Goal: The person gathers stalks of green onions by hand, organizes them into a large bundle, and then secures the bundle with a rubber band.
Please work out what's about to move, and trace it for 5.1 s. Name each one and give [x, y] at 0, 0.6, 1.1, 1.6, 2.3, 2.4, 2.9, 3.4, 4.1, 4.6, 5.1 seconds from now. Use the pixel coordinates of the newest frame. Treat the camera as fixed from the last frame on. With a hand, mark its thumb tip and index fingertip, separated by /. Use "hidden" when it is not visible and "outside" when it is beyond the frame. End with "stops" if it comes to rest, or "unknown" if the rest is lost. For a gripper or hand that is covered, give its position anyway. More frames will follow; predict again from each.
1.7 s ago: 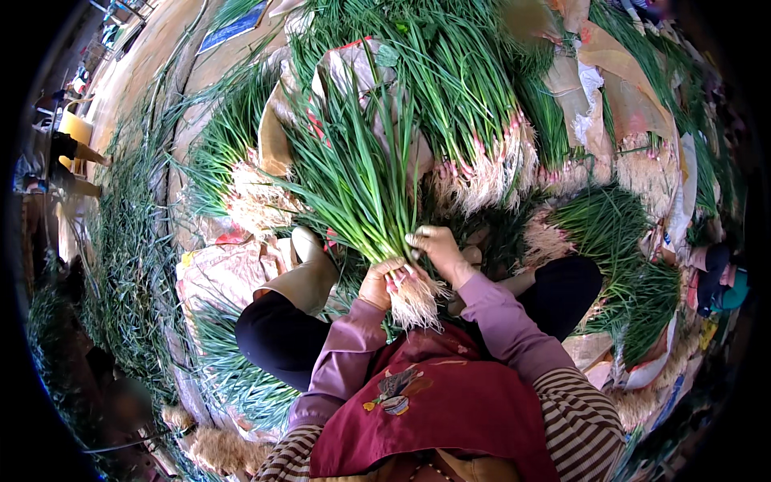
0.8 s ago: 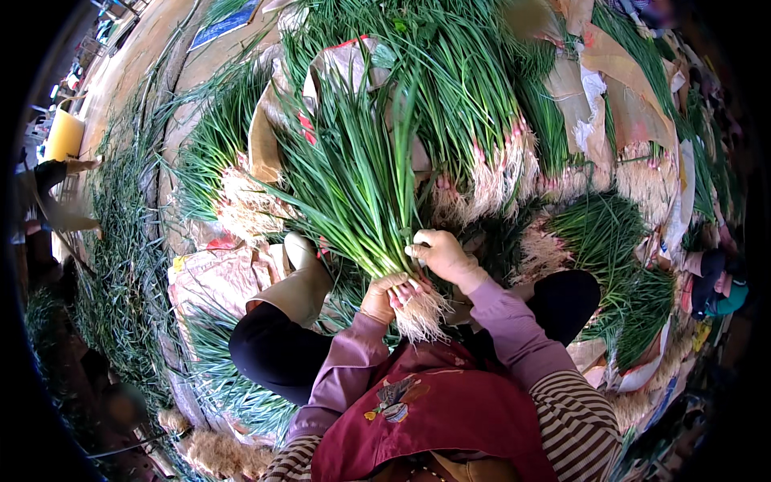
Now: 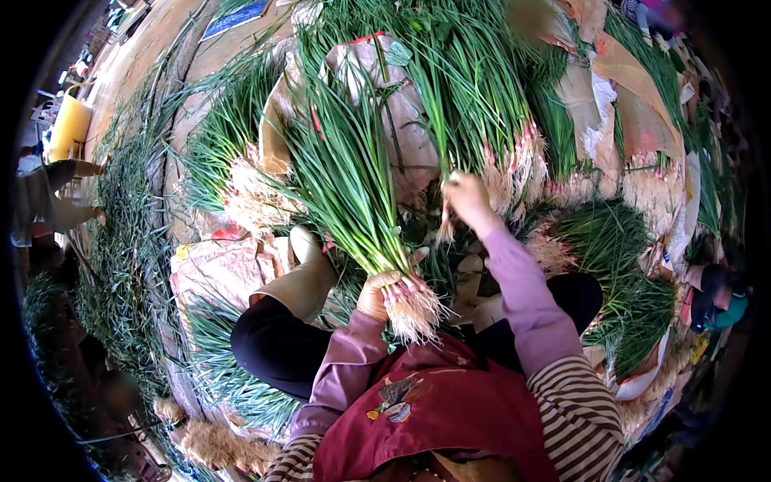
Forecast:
bundle of green onions: [361, 223] [361, 225] [376, 223] [380, 225] [378, 230] [376, 232] [379, 228] [349, 223] [326, 231] [350, 223] [365, 231]
green onion stalk: hidden hidden [444, 173] [421, 192] [421, 199] [421, 200] [414, 203] hidden hidden hidden hidden
green onion stalk: hidden hidden hidden hidden hidden hidden hidden hidden hidden [455, 111] [425, 182]
pile of loose green onions: [482, 106] [482, 106] [482, 106] [482, 106] [482, 106] [482, 106] [482, 106] [487, 102] [461, 97] [463, 106] [463, 106]
left hand: [396, 269]/[414, 252] [386, 283]/[399, 275] [402, 273]/[417, 246] [403, 272]/[419, 274] [391, 278]/[420, 267] [390, 280]/[417, 273] [393, 281]/[416, 276] [372, 289]/[396, 272] [356, 294]/[368, 259] [376, 276]/[398, 261] [390, 272]/[408, 258]
right hand: [447, 186]/[446, 188] [459, 267]/[466, 263] [446, 233]/[452, 228] [421, 226]/[424, 237] [440, 193]/[440, 204] [416, 237]/[421, 245] [408, 250]/[400, 247] [481, 185]/[522, 162] [503, 164]/[499, 158] [444, 165]/[452, 160] [416, 241]/[414, 246]

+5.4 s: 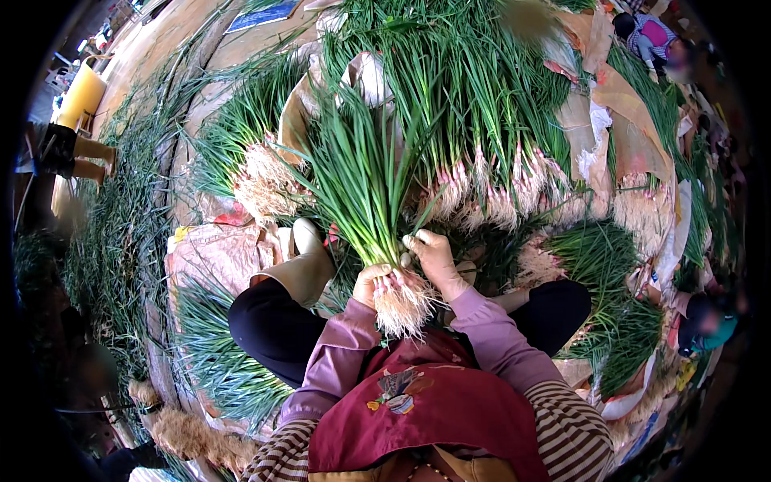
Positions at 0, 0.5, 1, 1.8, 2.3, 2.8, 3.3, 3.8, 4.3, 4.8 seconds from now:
green onion stalk: hidden [452, 130] [424, 181] hidden hidden hidden hidden hidden hidden hidden
green onion stalk: hidden hidden hidden [445, 139] [419, 191] [399, 206] hidden hidden hidden hidden
left hand: [383, 269]/[398, 261] [382, 258]/[399, 244] [389, 255]/[405, 252] [382, 259]/[405, 246] [392, 261]/[408, 264] [386, 262]/[408, 261] [384, 266]/[406, 252] [389, 261]/[417, 258] [390, 265]/[414, 253] [388, 266]/[411, 251]
right hand: [408, 239]/[406, 244] [453, 184]/[461, 178] [421, 224]/[412, 223] [444, 193]/[448, 192] [415, 235]/[428, 240] [420, 221]/[414, 234] [435, 247]/[445, 242] [428, 262]/[424, 260] [430, 278]/[437, 280] [449, 161]/[448, 161]

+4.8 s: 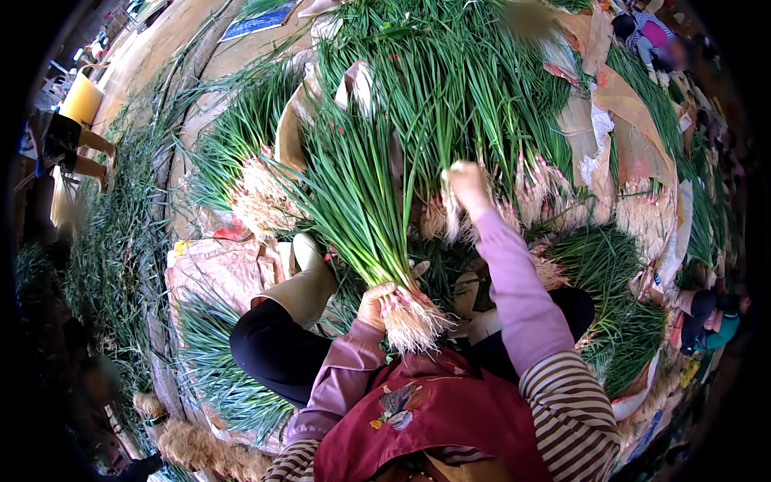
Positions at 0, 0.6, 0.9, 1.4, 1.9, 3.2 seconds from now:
left hand: [389, 286]/[412, 268] [372, 295]/[398, 270] [390, 287]/[410, 266] [379, 288]/[406, 266] [384, 282]/[412, 279] [394, 287]/[416, 274]
right hand: [448, 172]/[447, 172] [421, 223]/[429, 232] [462, 163]/[468, 167] [432, 245]/[438, 250] [445, 243]/[445, 240] [452, 297]/[452, 288]

